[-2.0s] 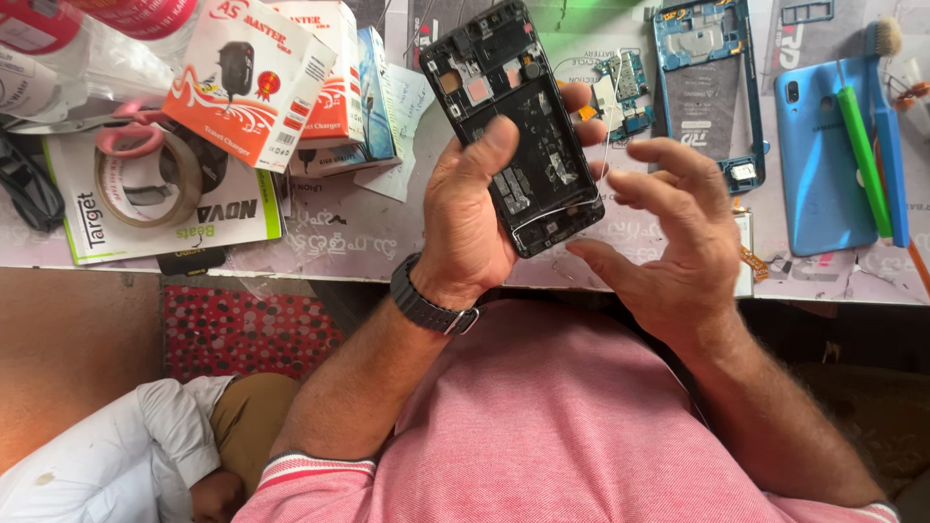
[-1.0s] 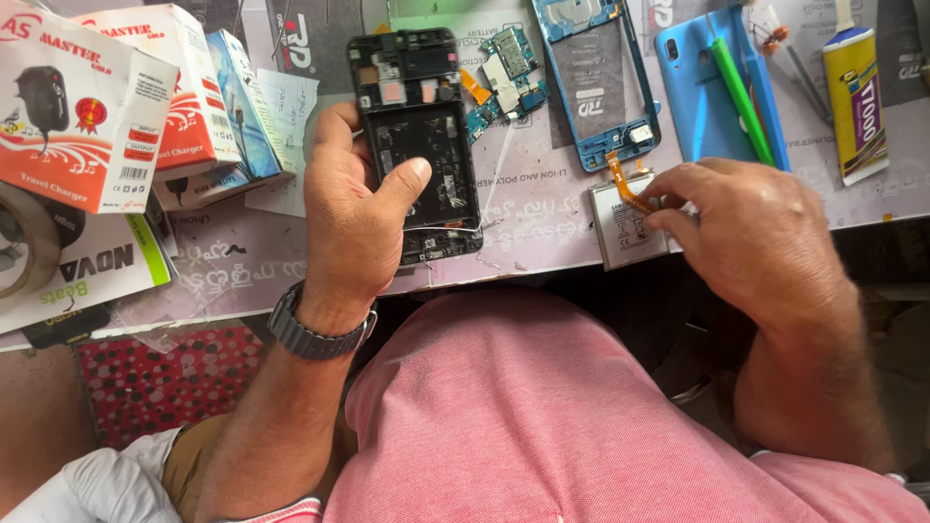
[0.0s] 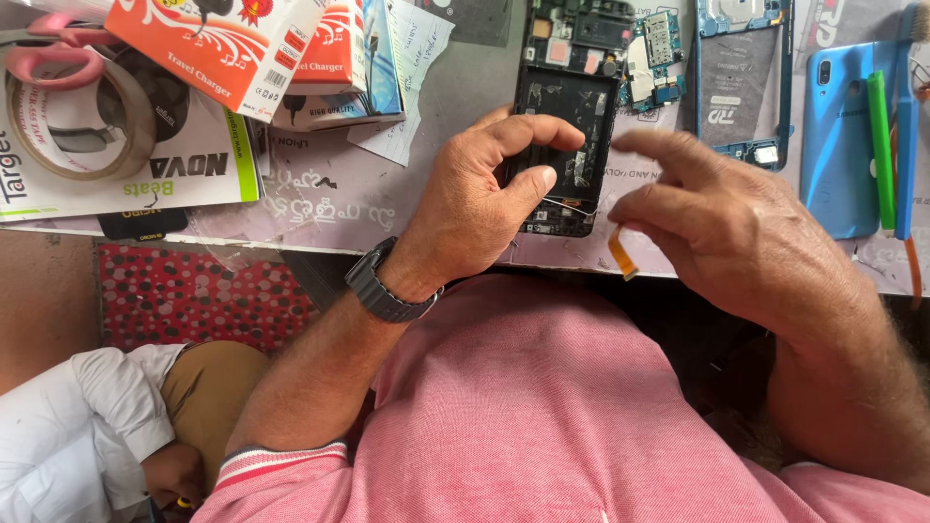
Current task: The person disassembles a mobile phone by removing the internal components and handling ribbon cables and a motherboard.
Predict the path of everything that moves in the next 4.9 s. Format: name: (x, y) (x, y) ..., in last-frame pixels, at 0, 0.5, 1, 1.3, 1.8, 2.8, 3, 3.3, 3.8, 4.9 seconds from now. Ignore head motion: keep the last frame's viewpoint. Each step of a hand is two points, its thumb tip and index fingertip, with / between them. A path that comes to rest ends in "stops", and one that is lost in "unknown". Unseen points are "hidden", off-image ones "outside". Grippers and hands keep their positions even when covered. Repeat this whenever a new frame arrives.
black phone chassis: (567, 119) (557, 108) (569, 108) (572, 97) (578, 91) (581, 90) (583, 91) (582, 90) (583, 91) (594, 83)
long orange ribbon cable: (619, 250) (579, 298) (627, 191) (664, 109) (611, 123) (586, 131) (582, 135) (578, 133) (585, 143) (607, 123)
left hand: (548, 176)/(577, 139) (567, 194)/(565, 128) (566, 191)/(575, 163) (560, 187)/(573, 152) (561, 183)/(579, 139) (561, 188)/(587, 129) (559, 192)/(586, 135) (558, 194)/(586, 136) (560, 193)/(585, 140) (559, 183)/(588, 117)
right hand: (631, 221)/(621, 208) (611, 287)/(588, 269) (657, 161)/(663, 151) (626, 170)/(635, 147) (603, 181)/(613, 148) (584, 188)/(590, 159) (586, 190)/(592, 162) (581, 188)/(589, 160) (579, 195)/(589, 159) (581, 192)/(596, 154)

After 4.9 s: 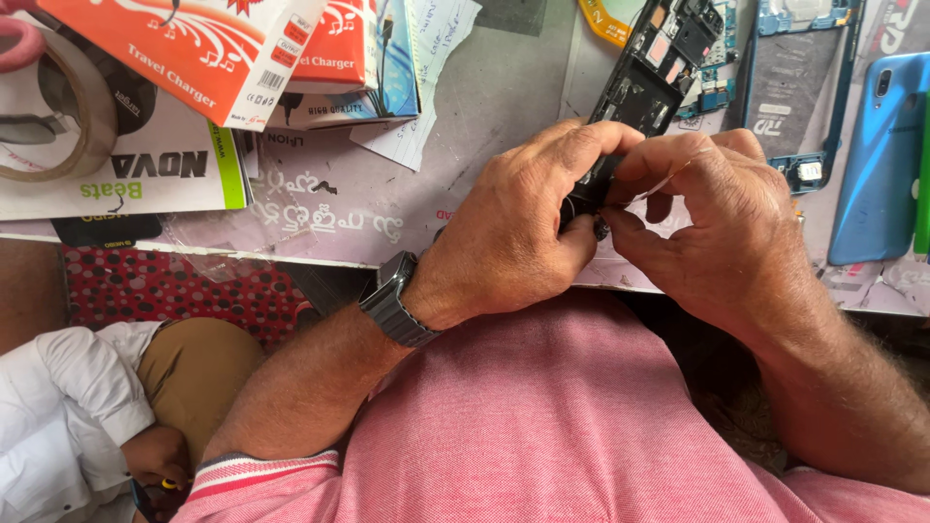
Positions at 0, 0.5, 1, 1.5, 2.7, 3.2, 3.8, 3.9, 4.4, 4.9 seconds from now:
black phone chassis: (641, 105) (641, 112) (646, 119) (647, 117) (621, 114) (590, 120) (590, 128) (588, 130) (584, 137) (582, 143)
long orange ribbon cable: (666, 179) (662, 192) (696, 174) (675, 168) (645, 221) (640, 206) (691, 209) (678, 219) (623, 238) (618, 269)
left hand: (586, 212)/(631, 147) (603, 206)/(623, 147) (596, 207)/(622, 152) (597, 208)/(631, 150) (583, 206)/(608, 161) (582, 224)/(592, 149) (563, 226)/(586, 200) (560, 233)/(584, 210) (567, 230)/(579, 217) (565, 235)/(565, 233)
right hand: (606, 217)/(631, 183) (610, 212)/(653, 179) (620, 220)/(667, 178) (615, 222)/(660, 170) (611, 209)/(638, 203) (598, 213)/(619, 199) (638, 211)/(659, 204) (633, 223)/(654, 219) (588, 223)/(620, 196) (588, 230)/(615, 210)

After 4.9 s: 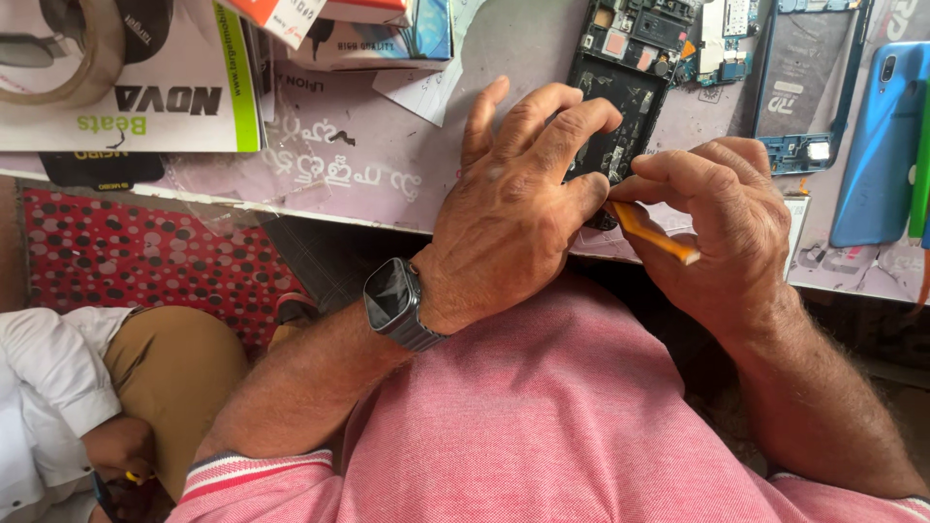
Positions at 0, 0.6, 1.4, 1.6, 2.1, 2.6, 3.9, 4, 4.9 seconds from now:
long orange ribbon cable: (648, 232) (663, 196) (637, 156) (625, 199) (632, 154) (623, 175) (625, 193) (632, 199) (632, 189)
right hand: (614, 197)/(652, 168) (606, 197)/(662, 160) (625, 194)/(680, 138) (618, 204)/(664, 128) (624, 208)/(661, 128) (620, 207)/(655, 131) (623, 218)/(655, 151) (620, 217)/(652, 149) (616, 216)/(648, 143)

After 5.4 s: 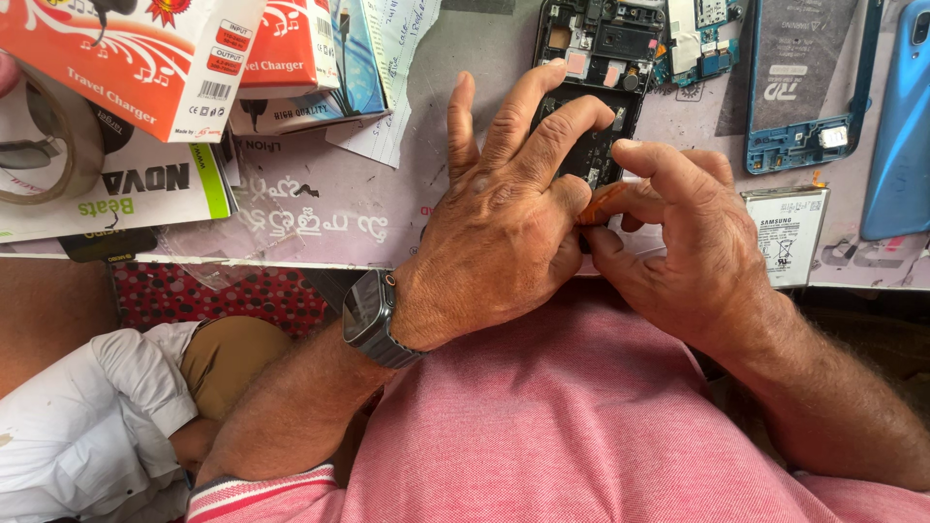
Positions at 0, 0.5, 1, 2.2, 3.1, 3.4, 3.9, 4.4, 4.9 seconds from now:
long orange ribbon cable: (604, 203) (624, 223) (619, 265) (621, 218) (631, 227) (616, 184) (615, 176) (642, 222) (613, 271)
left hand: (573, 225)/(571, 214) (576, 225)/(572, 215) (586, 230)/(579, 220) (588, 202)/(573, 207) (583, 223)/(582, 215) (577, 232)/(582, 218) (579, 224)/(575, 210) (577, 214)/(577, 211) (579, 213)/(573, 208)
right hand: (598, 230)/(623, 151) (606, 225)/(650, 152) (596, 225)/(647, 180) (600, 204)/(639, 158) (607, 213)/(649, 176) (604, 222)/(644, 169) (610, 221)/(636, 155) (617, 214)/(634, 160) (585, 222)/(614, 189)

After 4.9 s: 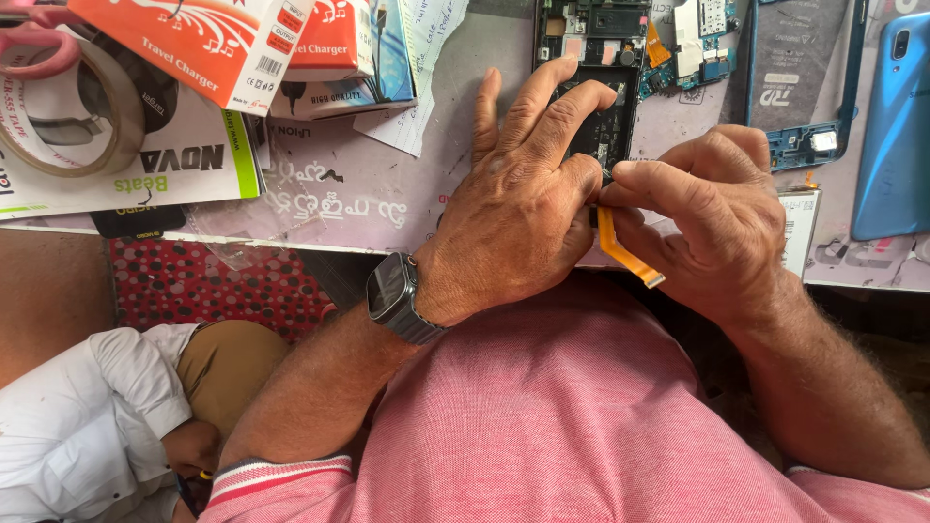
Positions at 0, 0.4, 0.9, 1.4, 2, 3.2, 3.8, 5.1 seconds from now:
long orange ribbon cable: (622, 251) (622, 248) (615, 184) (614, 239) (607, 230) (615, 162) (636, 168) (644, 172)
left hand: (588, 200)/(582, 196) (599, 197)/(582, 193) (589, 206)/(580, 193) (605, 205)/(579, 200) (605, 198)/(586, 190) (590, 207)/(605, 158) (592, 210)/(592, 186) (602, 193)/(595, 184)
right hand: (593, 209)/(624, 170) (593, 215)/(628, 171) (607, 204)/(623, 154) (592, 212)/(626, 147) (584, 217)/(621, 170) (610, 186)/(626, 136) (642, 156)/(641, 99) (707, 161)/(691, 150)

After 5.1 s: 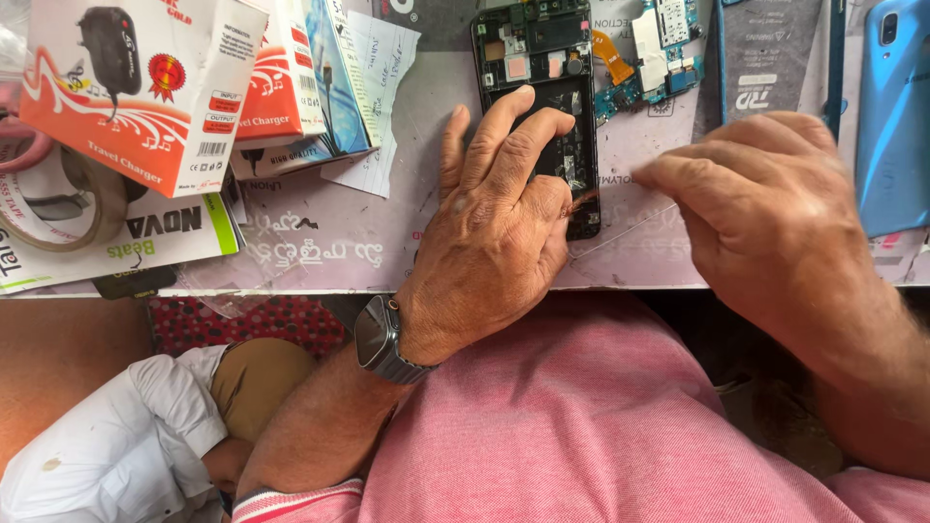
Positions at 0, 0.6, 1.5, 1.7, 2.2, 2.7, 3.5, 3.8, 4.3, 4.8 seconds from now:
long orange ribbon cable: (603, 189) (664, 253) (602, 275) (593, 272) (584, 268) (594, 261) (596, 257) (599, 272) (595, 274) (584, 267)
left hand: (564, 211)/(557, 203) (556, 211)/(553, 207) (548, 213)/(551, 200) (548, 217)/(548, 201) (550, 208)/(544, 195) (550, 196)/(545, 184) (550, 225)/(549, 213) (547, 226)/(546, 215) (546, 229)/(544, 211) (555, 227)/(549, 207)
right hand: (667, 174)/(648, 165) (614, 216)/(612, 202) (568, 221)/(584, 214) (570, 219)/(579, 213) (558, 216)/(576, 205) (584, 223)/(580, 192) (586, 237)/(575, 205) (585, 245)/(571, 208) (571, 249)/(568, 204) (572, 247)/(569, 202)

